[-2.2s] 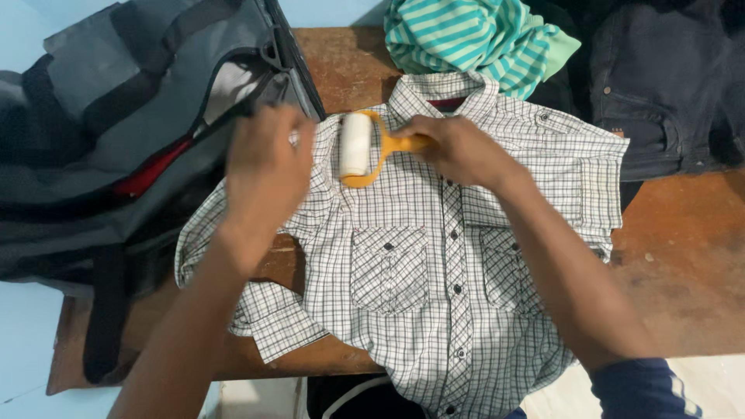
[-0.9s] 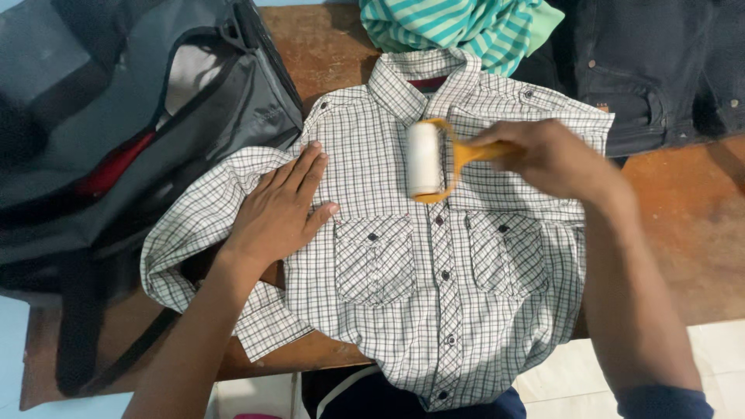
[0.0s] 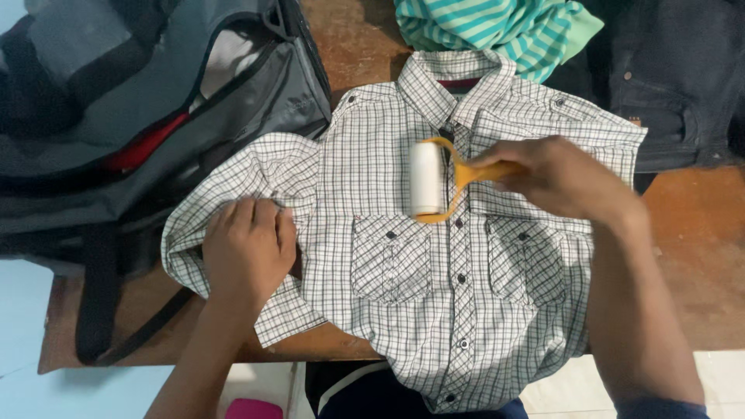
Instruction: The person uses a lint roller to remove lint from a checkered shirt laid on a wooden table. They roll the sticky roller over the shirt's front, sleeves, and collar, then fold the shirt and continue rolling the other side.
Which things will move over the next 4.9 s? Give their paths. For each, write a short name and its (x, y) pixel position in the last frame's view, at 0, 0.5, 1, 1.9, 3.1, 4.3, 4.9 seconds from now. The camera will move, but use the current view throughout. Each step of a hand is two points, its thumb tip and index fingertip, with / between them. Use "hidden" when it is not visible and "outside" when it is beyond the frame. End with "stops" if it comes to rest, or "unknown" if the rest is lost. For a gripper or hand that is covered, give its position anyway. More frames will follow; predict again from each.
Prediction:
yellow-handled lint roller: (449, 178) (415, 180) (396, 186) (385, 212) (419, 210) (429, 214) (423, 213)
left hand: (291, 211)/(276, 217) (293, 219)/(276, 225) (294, 230)/(287, 217) (292, 228)/(279, 217) (288, 228)/(279, 218) (225, 188)/(205, 170) (162, 180)/(158, 163)
right hand: (493, 187)/(471, 169) (450, 189)/(433, 173) (436, 197)/(414, 174) (422, 225)/(406, 208) (470, 228)/(450, 207) (473, 230)/(451, 195) (457, 225)/(442, 200)

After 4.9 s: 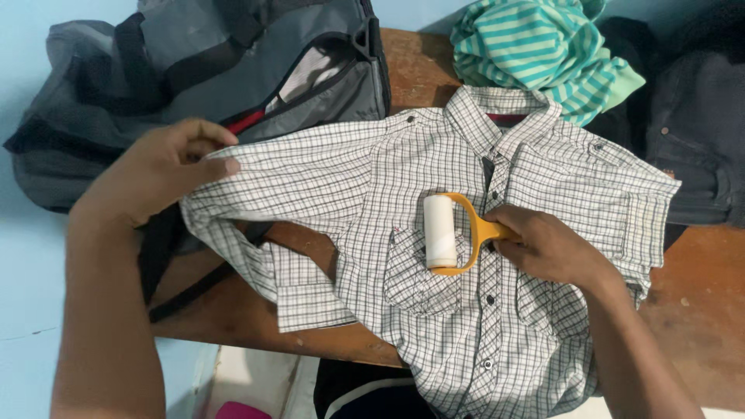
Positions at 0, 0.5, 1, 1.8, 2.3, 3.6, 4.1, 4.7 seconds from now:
yellow-handled lint roller: (462, 232) (407, 193) (541, 162) (680, 186) (681, 185) (428, 183) (445, 163) (396, 286)
white checkered shirt: (484, 261) (481, 265) (496, 262) (490, 257) (507, 264) (581, 287) (569, 282) (556, 288)
left hand: (242, 166)/(237, 150) (230, 161)/(224, 158) (372, 259)/(378, 247) (524, 263)/(537, 217) (533, 270)/(547, 226) (322, 259)/(323, 251) (273, 210)/(264, 211) (240, 224)/(236, 214)
right hand: (495, 248)/(482, 223) (441, 221)/(440, 197) (569, 179)/(576, 158) (672, 212)/(701, 224) (675, 225)/(689, 218) (465, 195)/(461, 171) (476, 185)/(480, 166) (433, 279)/(418, 255)

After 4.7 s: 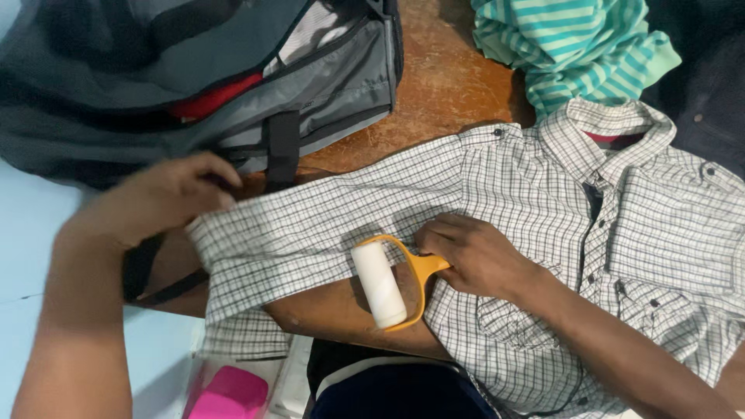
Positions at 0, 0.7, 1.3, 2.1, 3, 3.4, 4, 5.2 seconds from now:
yellow-handled lint roller: (398, 277) (396, 307) (405, 175) (440, 197) (459, 214) (481, 207) (446, 166) (473, 161)
left hand: (233, 205)/(229, 193) (214, 186)/(210, 189) (296, 267)/(291, 254) (355, 242)/(349, 211) (356, 238)/(339, 182) stops
right hand: (438, 271)/(423, 246) (433, 284)/(405, 268) (449, 184)/(446, 167) (472, 210)/(471, 181) (512, 232)/(493, 210) (517, 226)/(504, 200) (486, 193)/(475, 166) (509, 180)/(493, 156)

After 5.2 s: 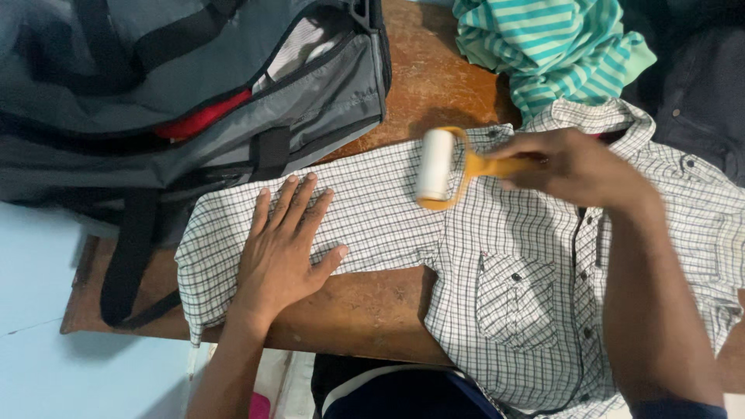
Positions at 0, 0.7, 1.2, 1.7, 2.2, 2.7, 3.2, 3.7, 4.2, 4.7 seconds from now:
yellow-handled lint roller: (458, 166) (447, 179) (403, 187) (395, 196) (383, 225) (393, 235) (332, 252) (263, 262) (246, 240) (216, 238)
white checkered shirt: (572, 291) (572, 291) (572, 291) (572, 291) (558, 285) (559, 284) (546, 282) (530, 269) (520, 263) (512, 256)
left hand: (346, 249)/(326, 194) (343, 251)/(325, 196) (296, 268)/(269, 212) (212, 254)/(187, 225) (169, 251)/(167, 252) (150, 270)/(132, 215) (131, 246)/(119, 203) (106, 267)/(83, 277) (61, 293)/(40, 308) (12, 286)/(15, 291)
right hand: (493, 183)/(477, 161) (494, 188)/(474, 171) (448, 192)/(426, 178) (441, 199)/(417, 184) (427, 227)/(405, 213) (437, 242)/(415, 231) (383, 257)/(360, 242) (324, 264)/(303, 247) (311, 240)/(285, 221) (276, 243)/(244, 218)

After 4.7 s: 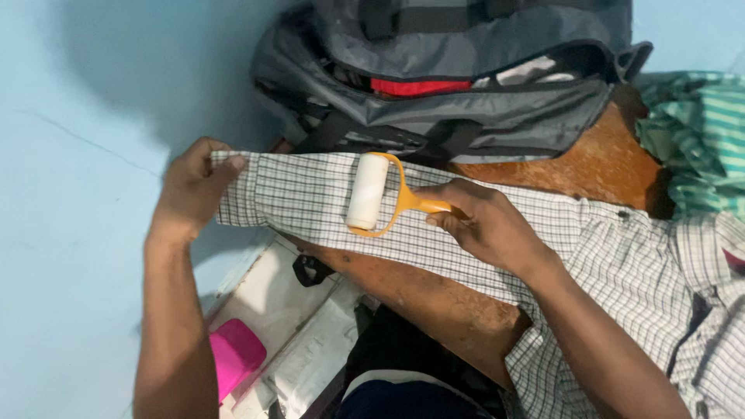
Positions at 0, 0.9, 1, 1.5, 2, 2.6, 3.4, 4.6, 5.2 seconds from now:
yellow-handled lint roller: (390, 197) (345, 195) (310, 195) (299, 206) (246, 199) (282, 207) (382, 218) (491, 220) (676, 260)
white checkered shirt: (652, 355) (595, 305) (592, 304) (590, 300) (552, 283) (559, 283) (615, 320) (653, 380) outside
left hand: (242, 161)/(238, 165) (224, 160)/(224, 168) (225, 160)/(225, 170) (227, 161)/(236, 181) (167, 152)/(228, 172) (221, 184)/(229, 189) (204, 168)/(204, 173) (212, 164)/(217, 168) (350, 119)/(361, 101)
right hand: (435, 225)/(419, 191) (379, 212)/(364, 188) (349, 215)/(333, 189) (340, 221)/(320, 193) (297, 223)/(274, 191) (327, 228)/(314, 204) (424, 238)/(408, 219) (540, 239)/(523, 218) (724, 313)/(727, 279)

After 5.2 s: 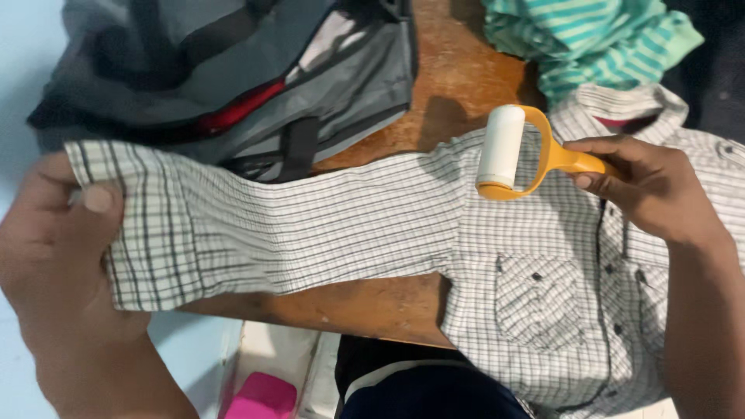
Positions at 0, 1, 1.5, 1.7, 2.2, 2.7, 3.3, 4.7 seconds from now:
yellow-handled lint roller: (529, 154) outside outside outside (614, 229) (585, 242) (507, 202) (526, 233)
white checkered shirt: (594, 287) (653, 286) (633, 280) (621, 276) stops
left hand: (109, 188)/(110, 164) outside outside (644, 187)/(651, 165) (484, 236)/(480, 196) (472, 273)/(464, 268) (472, 284)/(458, 285) (474, 166)/(448, 170)
right hand: (579, 181)/(570, 150) outside outside outside (684, 259)/(670, 224) (643, 252)/(620, 226) (557, 219)/(536, 199) (582, 250)/(559, 225)

